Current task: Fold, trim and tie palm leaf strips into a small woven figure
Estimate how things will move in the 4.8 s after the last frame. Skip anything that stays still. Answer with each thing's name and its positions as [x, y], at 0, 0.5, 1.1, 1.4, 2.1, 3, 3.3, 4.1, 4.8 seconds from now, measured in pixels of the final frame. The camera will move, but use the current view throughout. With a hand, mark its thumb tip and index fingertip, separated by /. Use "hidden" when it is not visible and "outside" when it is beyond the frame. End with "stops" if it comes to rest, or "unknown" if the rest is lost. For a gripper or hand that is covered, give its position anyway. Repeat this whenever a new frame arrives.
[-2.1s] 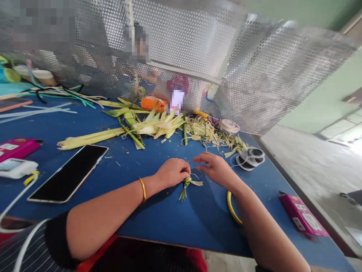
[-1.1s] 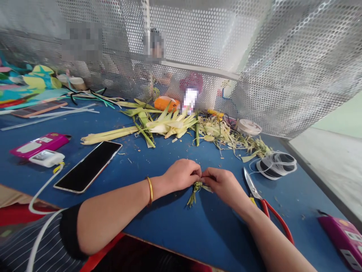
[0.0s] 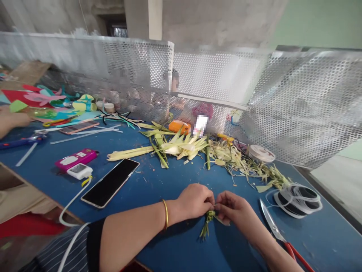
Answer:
left hand: [212, 208]/[213, 209] [211, 207]/[213, 208] [212, 207]/[213, 209] [211, 204]/[213, 207] [211, 204]/[213, 208] [207, 202]/[211, 203] [205, 201]/[208, 203] [213, 200]/[210, 202] [218, 202]/[216, 205]
right hand: [214, 205]/[216, 207] [215, 205]/[217, 210] [218, 200]/[220, 209] [222, 197]/[218, 197] [226, 205]/[224, 212] [217, 203]/[218, 209] [216, 205]/[219, 211] [215, 204]/[219, 211] [215, 198]/[220, 207]

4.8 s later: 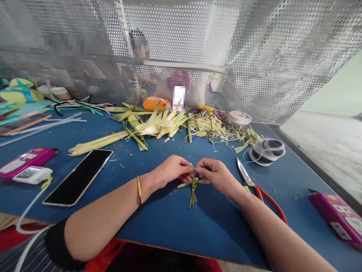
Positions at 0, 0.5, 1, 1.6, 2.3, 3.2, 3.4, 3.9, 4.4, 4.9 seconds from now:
small woven palm leaf figure: [194, 184] [194, 184] [196, 183] [195, 182] [193, 181] [192, 176] [194, 175] stops
left hand: [198, 171]/[196, 174] [197, 177]/[197, 178] [198, 172]/[195, 172] [198, 171]/[195, 172] [195, 173]/[195, 171] [192, 165]/[195, 168] [193, 165]/[196, 168] [196, 166]/[196, 170] [190, 165]/[194, 167] [192, 165]/[195, 167]
right hand: [194, 169]/[199, 175] [193, 166]/[196, 172] [197, 173]/[196, 175] [199, 170]/[200, 175] [197, 170]/[194, 169] [199, 171]/[192, 170] [199, 170]/[192, 169] [197, 169]/[194, 169] [198, 166]/[199, 170] [196, 164]/[199, 170]

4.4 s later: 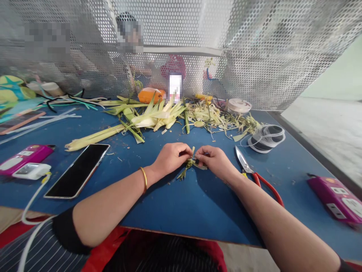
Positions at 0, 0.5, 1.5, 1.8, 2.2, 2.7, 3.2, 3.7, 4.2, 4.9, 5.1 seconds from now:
small woven palm leaf figure: [191, 163] [191, 163] [191, 164] [190, 164] [187, 168] [187, 169] [188, 172] [187, 169] [189, 171] stops
left hand: [187, 155]/[191, 157] [189, 155]/[192, 157] [185, 151]/[185, 154] [182, 152]/[183, 155] [185, 151]/[185, 154] [189, 152]/[187, 154] [188, 159]/[188, 160] [189, 156]/[187, 159] [193, 160]/[191, 163] stops
right hand: [195, 156]/[196, 160] [193, 154]/[197, 160] [201, 160]/[202, 165] [198, 158]/[200, 163] [190, 157]/[194, 166] [190, 158]/[196, 168] [190, 161]/[196, 169] [192, 157]/[197, 165] [191, 156]/[193, 161] [193, 154]/[193, 160] [195, 155]/[193, 159]

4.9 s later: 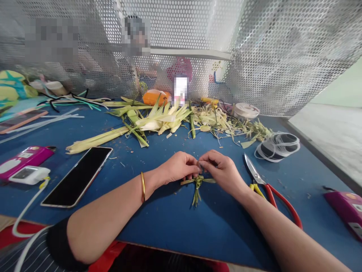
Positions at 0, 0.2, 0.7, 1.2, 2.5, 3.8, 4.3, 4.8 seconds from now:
small woven palm leaf figure: [198, 181] [198, 181] [198, 180] [198, 180] [197, 179] [197, 176] [195, 173] [195, 171]
left hand: [203, 170]/[198, 174] [201, 168]/[198, 173] [200, 166]/[198, 173] [199, 165]/[197, 172] [200, 165]/[200, 171] [199, 167]/[199, 166] [193, 163]/[199, 164] [194, 159]/[194, 163]
right hand: [201, 161]/[201, 167] [203, 162]/[201, 166] [201, 165]/[202, 167] [201, 167]/[203, 171] [202, 163]/[204, 168] [202, 164]/[202, 164] [203, 166]/[197, 162] [202, 168]/[196, 162]

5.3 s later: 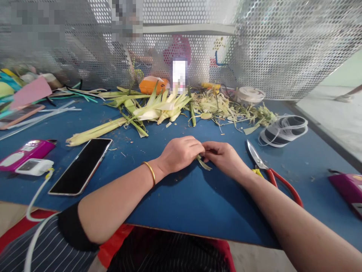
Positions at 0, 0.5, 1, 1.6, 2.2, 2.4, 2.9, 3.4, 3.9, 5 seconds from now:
small woven palm leaf figure: [200, 159] [197, 157] [196, 156] [193, 156] [195, 155] [194, 155] [200, 143] [196, 145] [192, 140] [190, 147]
left hand: [201, 150]/[201, 154] [196, 146]/[200, 150] [192, 141]/[191, 144] [189, 142]/[192, 145] [195, 141]/[194, 144] [193, 144]/[194, 147] [195, 137]/[197, 137] [200, 147]/[202, 144] [190, 138]/[190, 138] [192, 142]/[194, 145]
right hand: [202, 153]/[197, 154] [202, 150]/[204, 155] [206, 153]/[209, 159] [200, 155]/[204, 163] [201, 152]/[204, 159] [201, 152]/[203, 160] [214, 138]/[215, 143] [205, 138]/[207, 142] [208, 132]/[209, 129] [201, 140]/[197, 139]

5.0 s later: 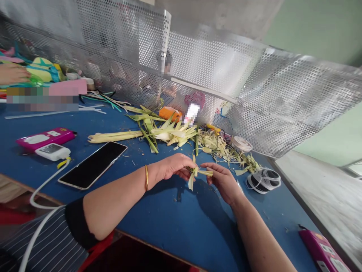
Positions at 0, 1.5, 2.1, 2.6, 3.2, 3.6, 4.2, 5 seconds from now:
small woven palm leaf figure: [195, 172] [193, 174] [194, 172] [190, 164] [189, 163] [187, 158] [183, 149] [191, 158]
scissors with red and yellow handles: [251, 208] [251, 208] [251, 208] [251, 208] [247, 208] [234, 195] [210, 173] [208, 177]
left hand: [199, 168]/[199, 171] [201, 174]/[197, 175] [199, 170]/[198, 174] [195, 163]/[194, 168] [194, 163]/[192, 166] [192, 158]/[190, 162] [186, 148]/[185, 151] [192, 157]/[193, 159]
right hand: [206, 169]/[201, 167] [202, 172]/[200, 176] [206, 169]/[203, 173] [223, 171]/[224, 163] [254, 224]/[252, 207] unknown

